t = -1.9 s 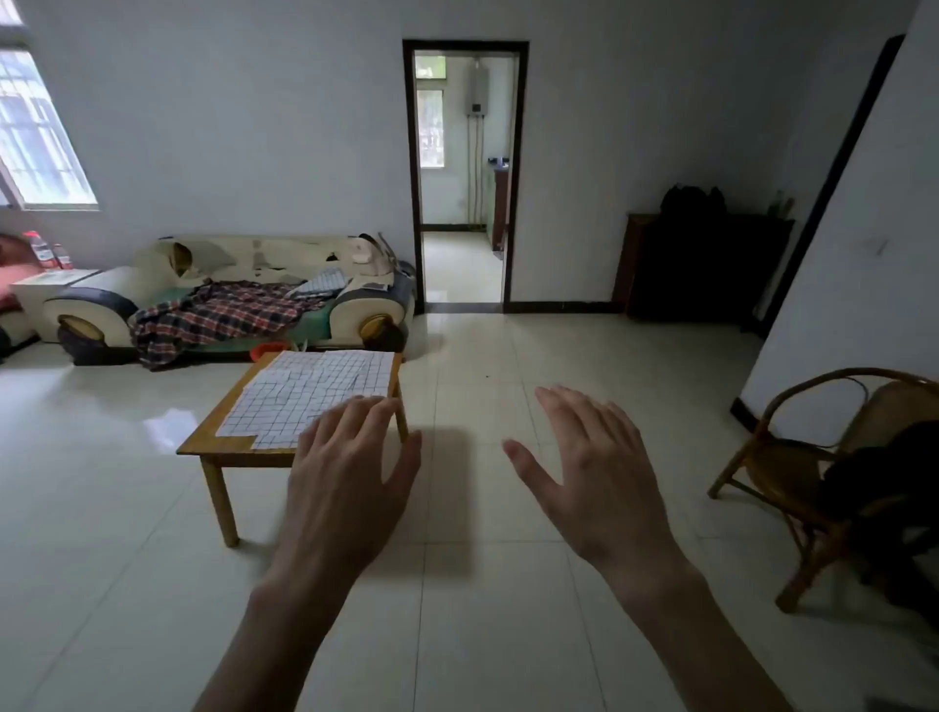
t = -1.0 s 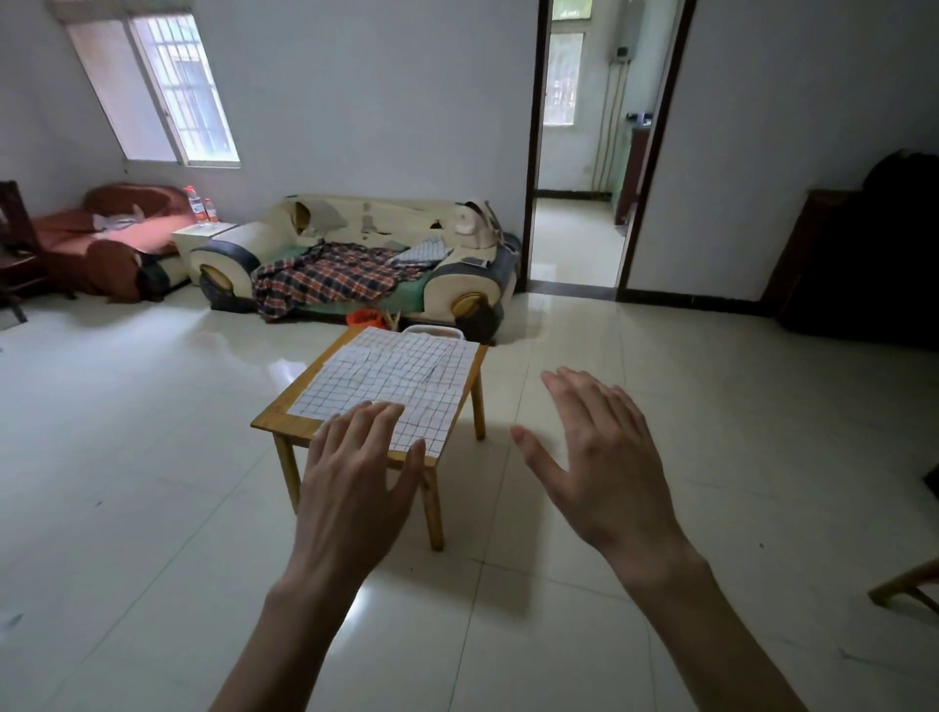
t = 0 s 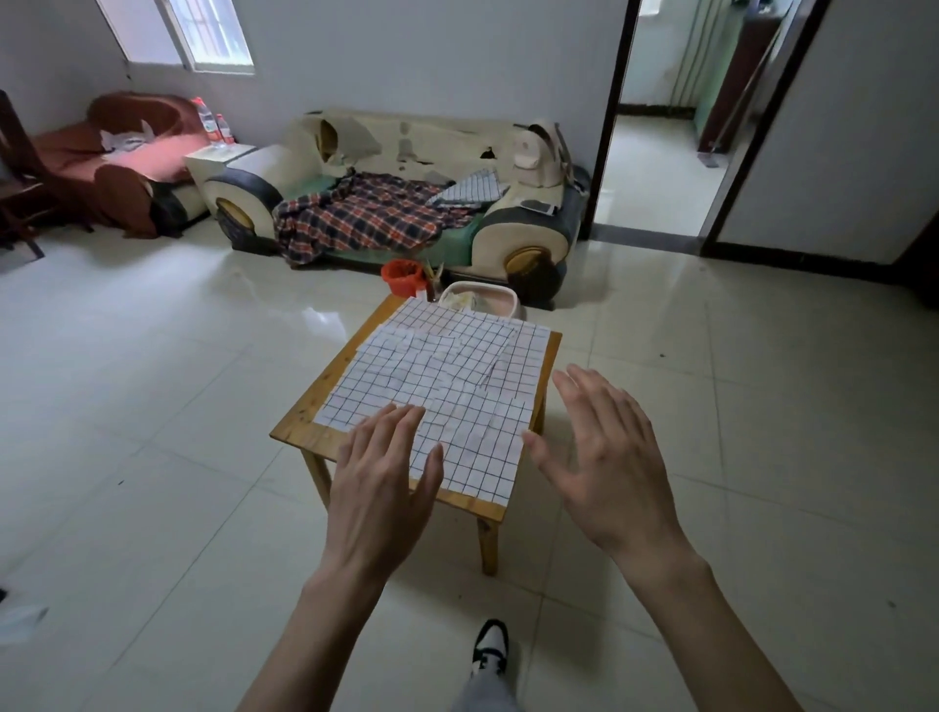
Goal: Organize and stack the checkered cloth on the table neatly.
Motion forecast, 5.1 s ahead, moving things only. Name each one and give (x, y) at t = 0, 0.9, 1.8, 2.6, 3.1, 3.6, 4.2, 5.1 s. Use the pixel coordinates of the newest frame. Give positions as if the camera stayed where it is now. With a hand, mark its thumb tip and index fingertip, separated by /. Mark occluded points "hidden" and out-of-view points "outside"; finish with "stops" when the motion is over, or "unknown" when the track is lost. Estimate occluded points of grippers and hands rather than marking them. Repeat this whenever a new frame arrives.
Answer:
white checkered cloth: (464, 448) (464, 448) (464, 448) (449, 443) (452, 437) (463, 412) (471, 379) (444, 366)
left hand: (436, 450)/(417, 413) (445, 356)/(437, 339) (425, 389)/(429, 382) (433, 428)/(440, 422) (435, 424)/(438, 421) (442, 390)/(446, 387) (424, 335)/(428, 334) (384, 331)/(388, 329)
right hand: (531, 430)/(559, 371) (486, 343)/(505, 316) (442, 386)/(456, 373) (458, 443)/(459, 432) (462, 430)/(461, 425) (477, 400)/(476, 392) (493, 368)/(491, 355) (503, 378)/(500, 368)

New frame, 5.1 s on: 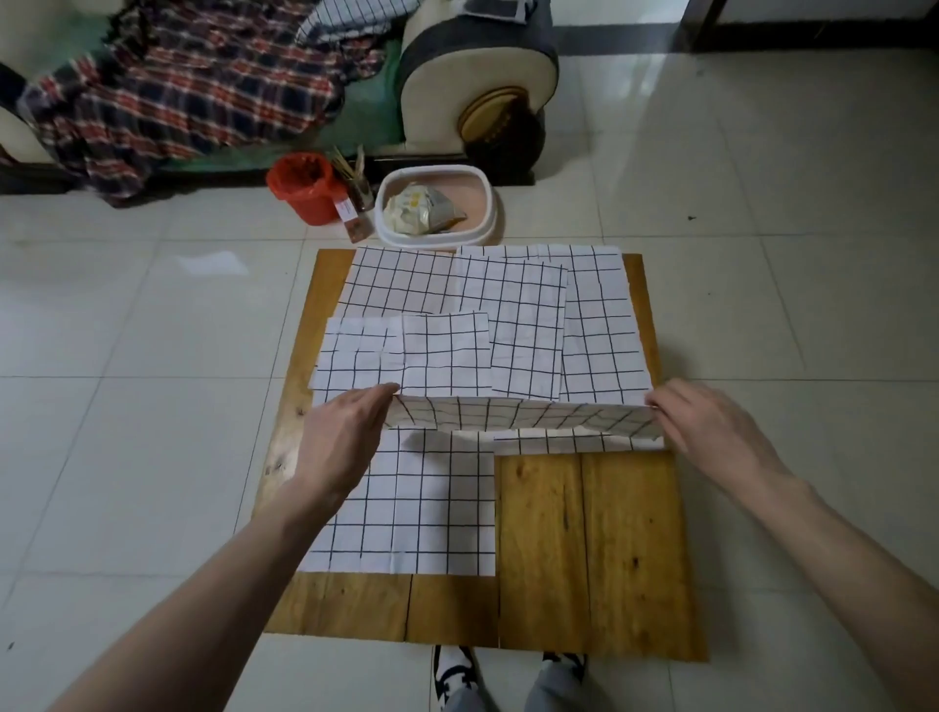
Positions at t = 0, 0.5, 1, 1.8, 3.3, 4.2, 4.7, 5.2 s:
white checkered cloth: (521, 415) (498, 450) (501, 505) (498, 505) (511, 503) (526, 503) (485, 487) (477, 497)
left hand: (386, 398)/(391, 388) (350, 488)/(391, 460) (376, 564)/(398, 539) (483, 608)/(474, 549) (475, 605)/(461, 548) (547, 600)/(534, 550) (435, 553)/(416, 518) (422, 555)/(405, 514)
right hand: (660, 424)/(652, 408) (642, 514)/(632, 499) (628, 569)/(621, 553) (491, 601)/(507, 546) (619, 551)/(667, 537) (573, 524)/(579, 516) (465, 518)/(466, 496) (437, 533)/(435, 515)

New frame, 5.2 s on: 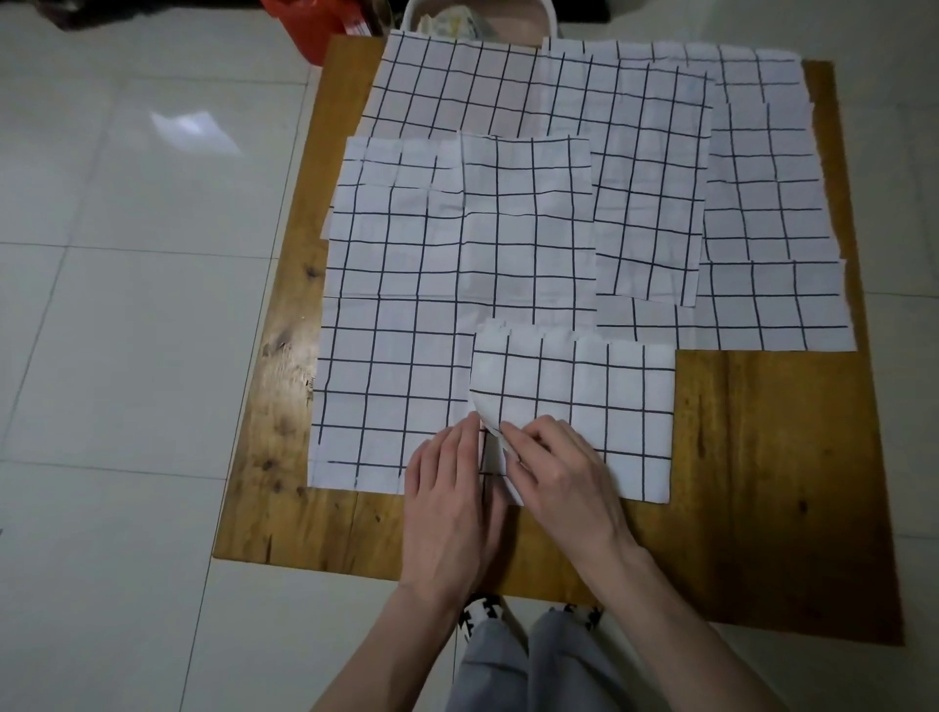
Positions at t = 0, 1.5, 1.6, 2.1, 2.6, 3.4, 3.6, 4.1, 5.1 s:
white checkered cloth: (580, 404) (562, 403) (561, 399) (613, 375) (616, 374) (614, 377) (612, 375) (655, 396) (662, 430)
left hand: (492, 478)/(470, 420) (640, 548)/(634, 486) (635, 545)/(626, 484) (565, 508)/(557, 451) (594, 541)/(598, 472) (599, 492)/(592, 473) (623, 490)/(611, 465) (611, 502)/(628, 475) (583, 464)/(583, 454)
right hand: (515, 450)/(510, 425) (661, 416)/(642, 376) (659, 414)/(643, 375) (675, 471)/(680, 430) (607, 528)/(611, 461) (697, 479)/(691, 446) (691, 472)/(683, 450) (703, 497)/(693, 474) (727, 489)/(720, 486)

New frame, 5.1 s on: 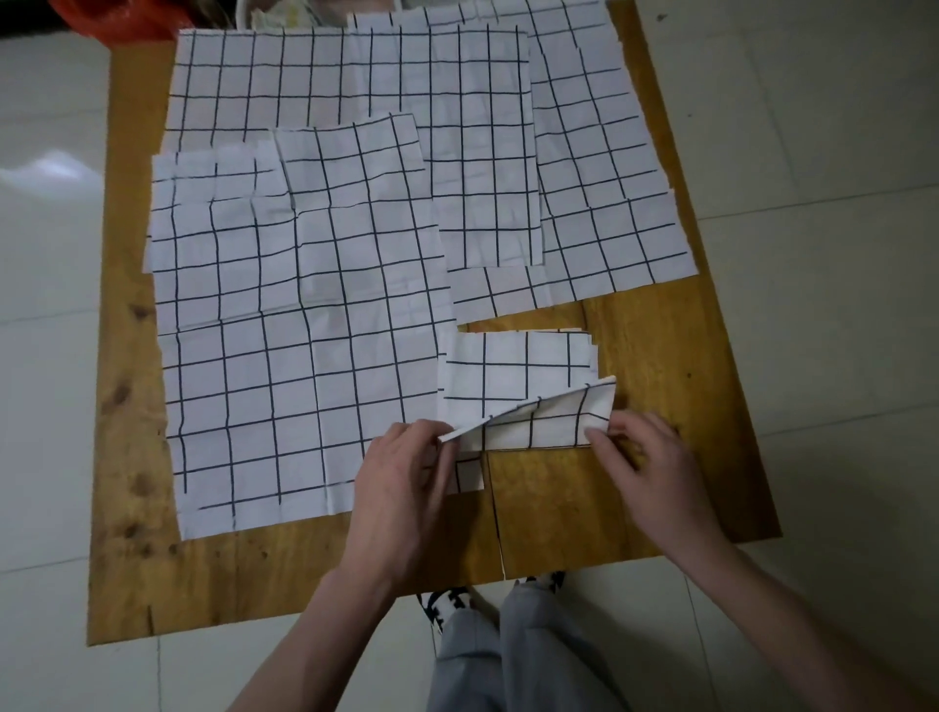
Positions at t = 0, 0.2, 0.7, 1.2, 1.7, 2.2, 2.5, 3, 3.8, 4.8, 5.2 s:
white checkered cloth: (525, 393) (526, 388) (518, 377) (521, 364) (523, 365) (525, 367) (522, 367) (523, 367) (510, 393) (528, 419) (594, 493)
left hand: (450, 447)/(453, 436) (458, 425)/(455, 426) (453, 384)/(446, 382) (452, 363)/(447, 370) (509, 484)/(491, 415) (507, 479)/(483, 414) (500, 475)/(470, 413) (490, 412)/(488, 367) (517, 462)/(498, 416) (468, 398)/(479, 398) (430, 446)/(424, 459)
right hand: (594, 436)/(594, 433) (596, 417)/(594, 416) (588, 372)/(588, 376) (590, 349)/(599, 345) (509, 478)/(511, 417) (530, 475)/(542, 407) (575, 453)/(588, 391) (547, 362)/(530, 320) (541, 413)/(563, 362) (546, 417)/(539, 382) (728, 276)/(702, 372)

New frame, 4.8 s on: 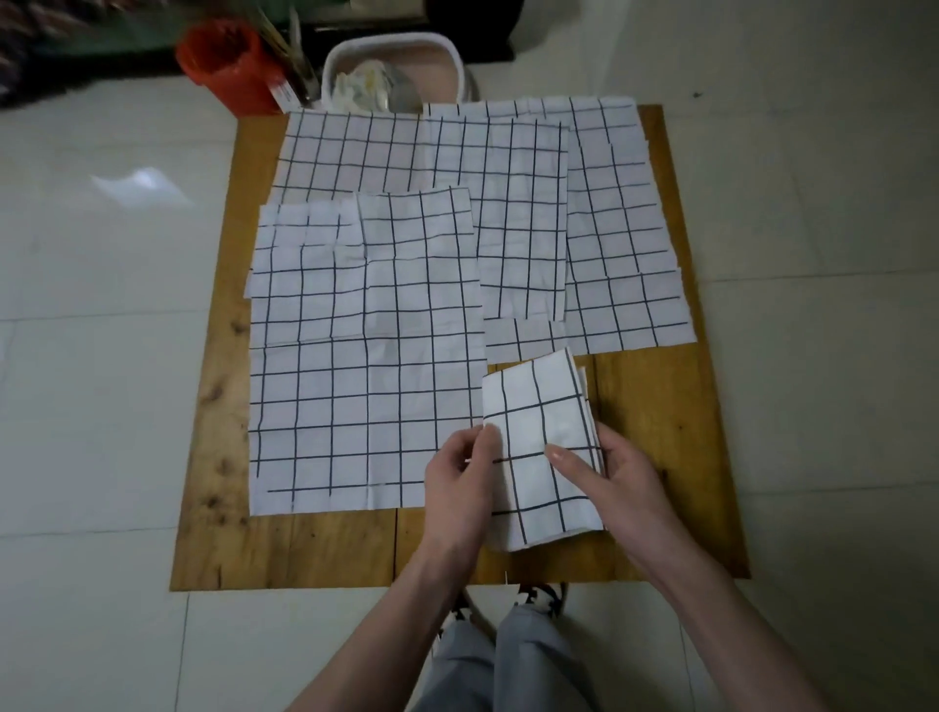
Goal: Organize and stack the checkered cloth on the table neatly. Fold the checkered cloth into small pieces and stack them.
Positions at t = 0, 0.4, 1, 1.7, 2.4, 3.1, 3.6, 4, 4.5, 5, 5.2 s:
white checkered cloth: (537, 449) (557, 470) (682, 428) (816, 418) (734, 412) (622, 436) (622, 437) (609, 467) stops
left hand: (492, 428)/(501, 428) (477, 454)/(473, 461) (662, 449)/(683, 453) outside (842, 476)/(794, 481) (667, 486)/(641, 486) (666, 473)/(628, 495) (777, 463)/(721, 480) (899, 252)/(806, 278) (633, 154)/(567, 207) (558, 155)/(500, 220)
right hand: (550, 448)/(548, 421) (644, 382)/(630, 430) (826, 337)/(825, 356) outside (852, 333)/(837, 333) (659, 401)/(643, 398) (665, 408)/(634, 398) (790, 388)/(715, 364) outside/(816, 128) (639, 11)/(552, 3) (544, 34)/(471, 38)

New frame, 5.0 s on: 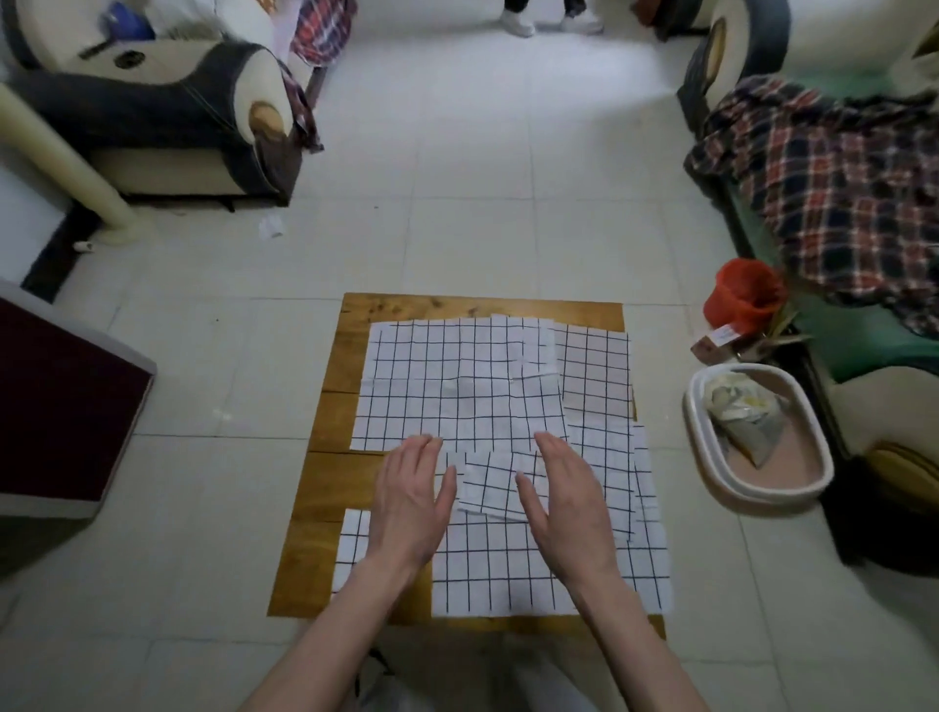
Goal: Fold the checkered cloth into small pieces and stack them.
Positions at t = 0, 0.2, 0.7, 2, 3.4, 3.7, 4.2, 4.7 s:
white checkered cloth: (461, 383) (461, 383) (461, 383) (457, 387) (483, 378) (482, 392) (479, 363) (484, 412)
left hand: (450, 467)/(437, 440) (459, 434)/(443, 414) (457, 392)/(450, 378) (435, 389)/(437, 383) (393, 370)/(390, 363) (382, 385)/(382, 376) (368, 387)/(375, 384) (385, 450)/(397, 432)
right hand: (522, 474)/(540, 435) (535, 437)/(547, 404) (517, 393)/(522, 371) (493, 384)/(492, 381) (544, 361)/(551, 356) (560, 372)/(559, 368) (573, 384)/(575, 382) (571, 444)/(569, 439)

